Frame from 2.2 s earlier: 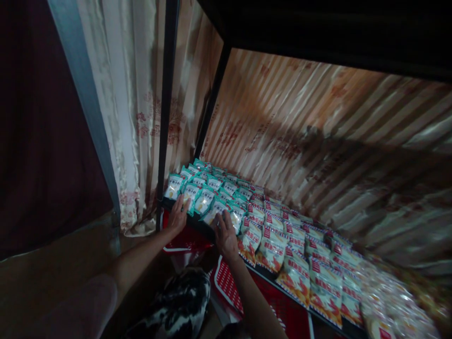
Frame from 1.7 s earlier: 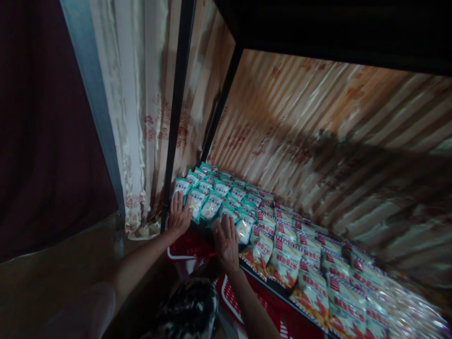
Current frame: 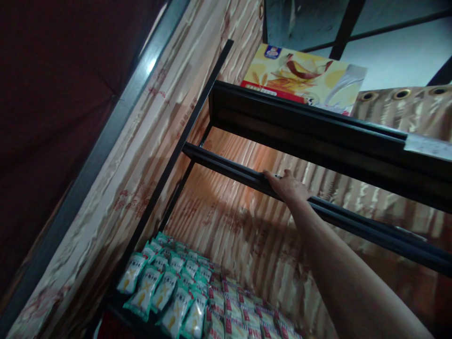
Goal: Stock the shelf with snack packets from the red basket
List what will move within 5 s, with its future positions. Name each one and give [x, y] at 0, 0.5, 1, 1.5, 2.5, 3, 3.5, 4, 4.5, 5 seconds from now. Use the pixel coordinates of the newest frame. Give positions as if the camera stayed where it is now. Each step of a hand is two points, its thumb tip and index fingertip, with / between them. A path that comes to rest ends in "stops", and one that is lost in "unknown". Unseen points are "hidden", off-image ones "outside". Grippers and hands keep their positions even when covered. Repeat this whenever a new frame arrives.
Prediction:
smartphone in a light case: hidden hidden hidden [285, 300] outside outside outside outside outside outside

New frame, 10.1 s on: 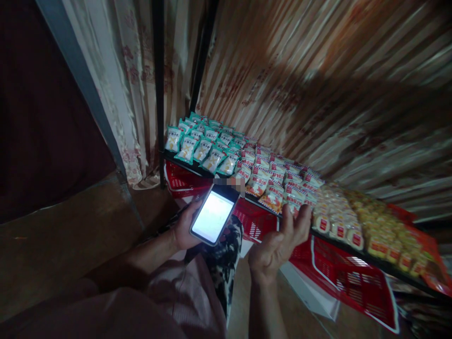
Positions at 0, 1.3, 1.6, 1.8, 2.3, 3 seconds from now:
smartphone in a light case: [215, 213] [225, 202] [227, 202] [228, 201] [225, 198] [224, 195]
left hand: [204, 201]/[225, 207] [212, 190]/[236, 194] [214, 190]/[237, 194] [214, 190]/[236, 195] [211, 188]/[234, 190] [211, 185]/[234, 187]
right hand: [278, 236]/[292, 207] [259, 252]/[245, 223] unknown

